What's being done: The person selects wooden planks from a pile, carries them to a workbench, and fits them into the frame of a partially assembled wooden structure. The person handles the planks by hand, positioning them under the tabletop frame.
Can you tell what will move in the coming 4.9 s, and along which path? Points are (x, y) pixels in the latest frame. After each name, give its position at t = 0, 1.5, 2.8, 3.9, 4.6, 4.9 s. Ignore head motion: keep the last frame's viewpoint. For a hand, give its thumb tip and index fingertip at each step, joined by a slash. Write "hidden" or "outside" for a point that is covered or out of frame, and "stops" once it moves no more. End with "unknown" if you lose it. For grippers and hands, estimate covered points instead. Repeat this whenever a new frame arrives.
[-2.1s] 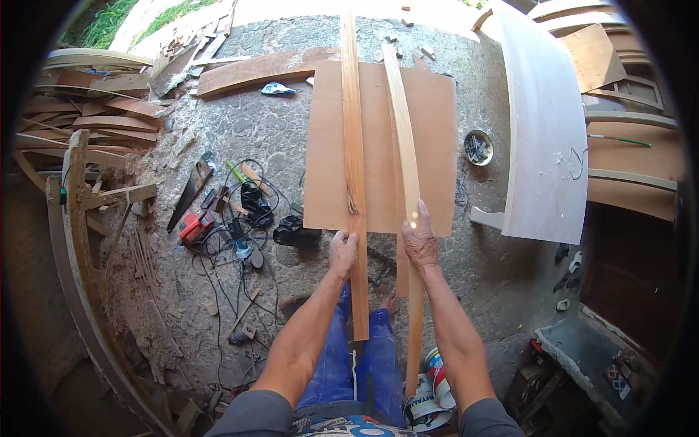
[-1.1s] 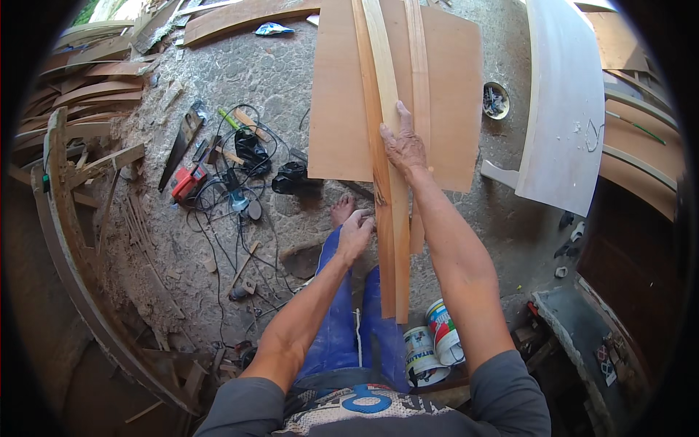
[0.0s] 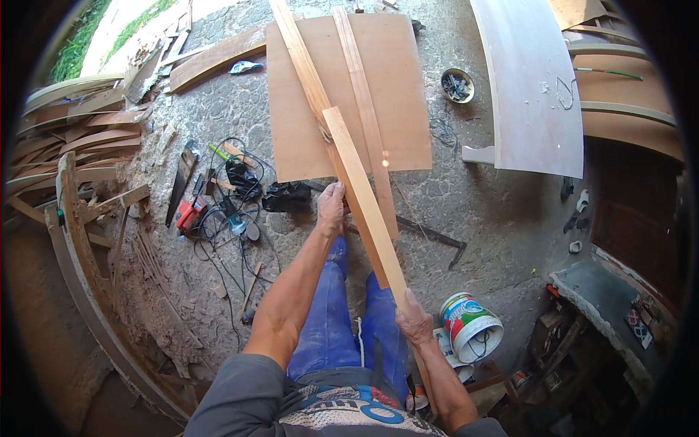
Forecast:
long pale wooden plank: (395, 279) (419, 270) (370, 300) (369, 273) (280, 428) outside
wooden plank with dark knot: (328, 137) (360, 121) stops
left hand: (339, 183)/(348, 184) (401, 268)/(424, 248) (411, 323)/(412, 313) (374, 355)/(377, 354) (348, 415)/(356, 399) (356, 431)/(359, 410)
right hand: (398, 311)/(409, 289) (411, 282)/(412, 253) (447, 317)/(434, 296) (417, 278)/(423, 268) (353, 422)/(350, 414) (350, 436)/(347, 432)

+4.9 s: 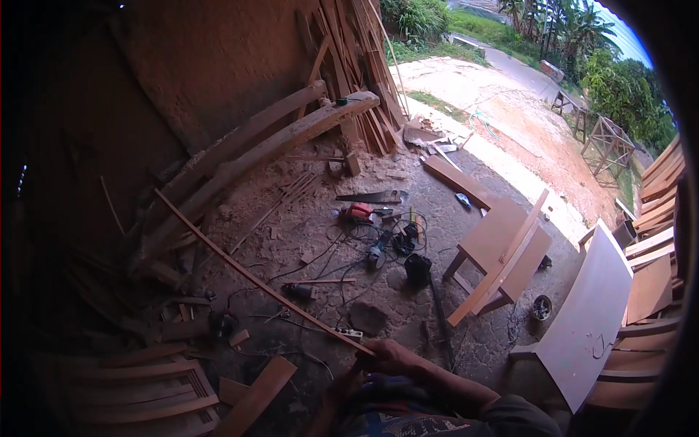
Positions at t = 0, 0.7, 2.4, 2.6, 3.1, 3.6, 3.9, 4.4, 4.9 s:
long pale wooden plank: (278, 297) (301, 310) (299, 380) (308, 384) (276, 363) (181, 422) (151, 385) (141, 380) (119, 429)
left hand: (368, 367)/(376, 365) (392, 363)/(400, 363) (383, 386)/(380, 377) (362, 410)/(353, 401) outside (178, 415)/(171, 408) (250, 434)/(246, 427) outside outside
right hand: (366, 361)/(364, 358) (400, 364)/(395, 357) (379, 389)/(373, 385) (377, 377)/(372, 374) (362, 358)/(364, 356) (262, 420)/(253, 414) (191, 409)/(187, 395) (162, 402)/(165, 395) (118, 432)/(116, 426)

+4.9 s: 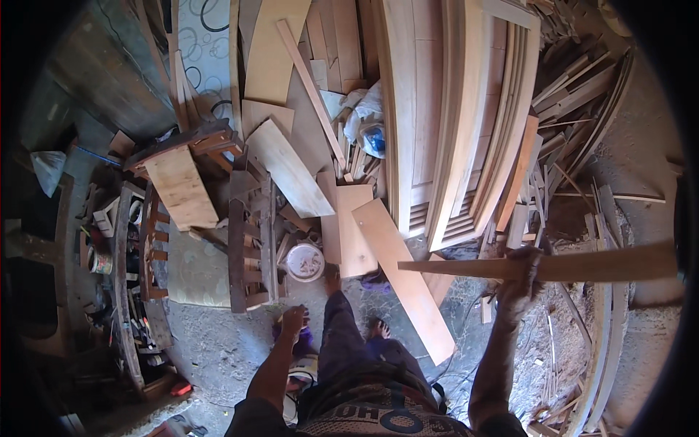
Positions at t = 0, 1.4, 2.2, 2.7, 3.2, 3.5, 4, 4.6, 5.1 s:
long pale wooden plank: (541, 268) (451, 232) (526, 232) (518, 325) (508, 369) (463, 369) (453, 378) (482, 371) (518, 355)
shorter reddish wooden plank: (312, 93) (309, 90) (319, 120) (424, 167) (479, 238) (479, 268) (484, 279) (451, 256) (470, 284)
left hand: (302, 305)/(306, 309) (314, 107)/(311, 107) (289, 115)/(287, 105) (420, 169)/(412, 148) (476, 219)/(473, 201) (472, 246)/(478, 236) (479, 269)/(487, 260) (449, 260)/(452, 247) (464, 309)/(468, 301)
right hand: (537, 257)/(540, 237) (477, 232)/(479, 230) (504, 220)/(503, 209) (498, 348)/(515, 334) (486, 384)/(493, 380) (449, 382)/(459, 376) (442, 389)/(453, 384) (458, 388)/(462, 384) (500, 371)/(504, 365)

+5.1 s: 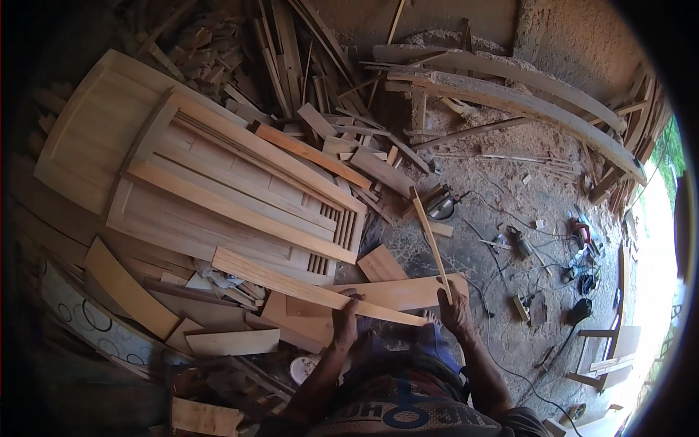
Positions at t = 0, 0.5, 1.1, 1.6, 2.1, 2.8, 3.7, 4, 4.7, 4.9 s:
long pale wooden plank: (439, 262) (382, 260) (319, 315) (353, 338) (378, 342) (324, 363) (343, 412) (322, 432) (286, 425) (283, 433)
shorter reddish wooden plank: (322, 296) (371, 289) (311, 342) (305, 352) (300, 348) (275, 374) outside outside outside outside
left hand: (358, 300)/(356, 291) (429, 300)/(418, 286) (405, 308)/(402, 296) (353, 338)/(349, 326) (315, 340)/(319, 339) (290, 368)/(298, 362) outside outside outside outside
right hand: (440, 292)/(442, 282) (409, 292)/(407, 257) (353, 334)/(341, 284) (354, 358)/(337, 323) (370, 357)/(360, 336) (371, 354)/(371, 350) (360, 399)/(363, 386) (338, 417)/(337, 403) (301, 405)/(300, 399) (295, 420)/(297, 413)

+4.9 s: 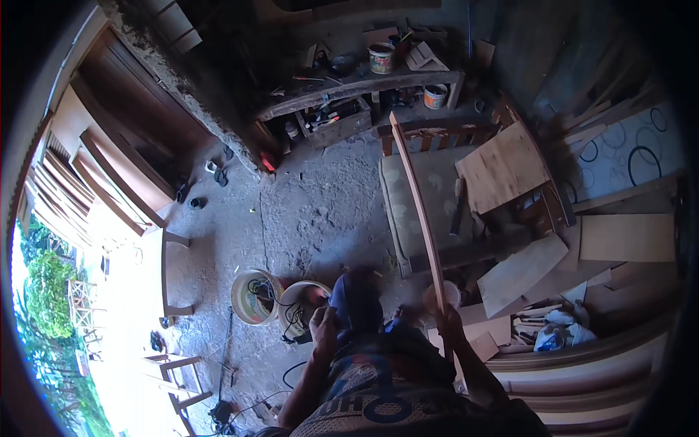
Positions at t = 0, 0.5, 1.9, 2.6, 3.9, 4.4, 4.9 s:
long pale wooden plank: (435, 268) (407, 217) (431, 108) (495, 120) (548, 184) (563, 195) (554, 193)
shorter reddish wooden plank: (421, 213) (396, 182) (446, 97) (522, 115) (571, 199) (583, 208) (575, 209)
long reddish wooden slat: hidden hidden (555, 71) (555, 71) (598, 119) (604, 121) (597, 109)
left hand: (332, 307)/(335, 313) (324, 244)/(327, 245) (370, 70)/(366, 68) (447, 71)/(444, 70) (557, 133)/(554, 134) (558, 132)/(558, 133) (564, 125)/(566, 123)
right hand: (435, 308)/(436, 309) (406, 265)/(410, 268) (396, 115)/(395, 124) (458, 111)/(456, 119) (506, 140)/(501, 149) (502, 140)/(497, 146) (501, 138)/(497, 145)

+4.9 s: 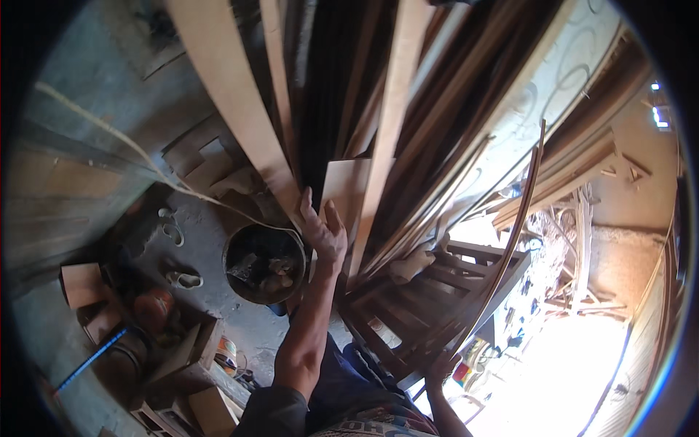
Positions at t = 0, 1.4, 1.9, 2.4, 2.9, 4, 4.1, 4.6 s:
long pale wooden plank: (500, 279) (491, 315) (483, 302) (484, 282) (466, 265) (504, 235) stops
shorter reddish wooden plank: (513, 246) (511, 299) (503, 282) (506, 254) (482, 231) (514, 210) stops
long reddish wooden slat: (391, 120) (391, 120) (391, 120) (391, 120) (391, 120) (391, 120) (391, 120) (366, 49)
tall brown wooden plank: (513, 98) (578, 232) (597, 232) (613, 217) (604, 149) (533, 73) (547, 82) (547, 82)
left hand: (332, 202)/(320, 190) (507, 269)/(510, 260) (505, 274)/(509, 262) (509, 271)/(510, 257) (485, 256)/(467, 249) (463, 187)/(446, 168) (442, 162)/(424, 139) (391, 84)/(377, 88)
right hand: (444, 352)/(450, 352) (431, 352)/(431, 354) (425, 350)/(431, 353) (424, 347)/(431, 347) (420, 347)/(428, 347) (472, 306)/(475, 310) stops

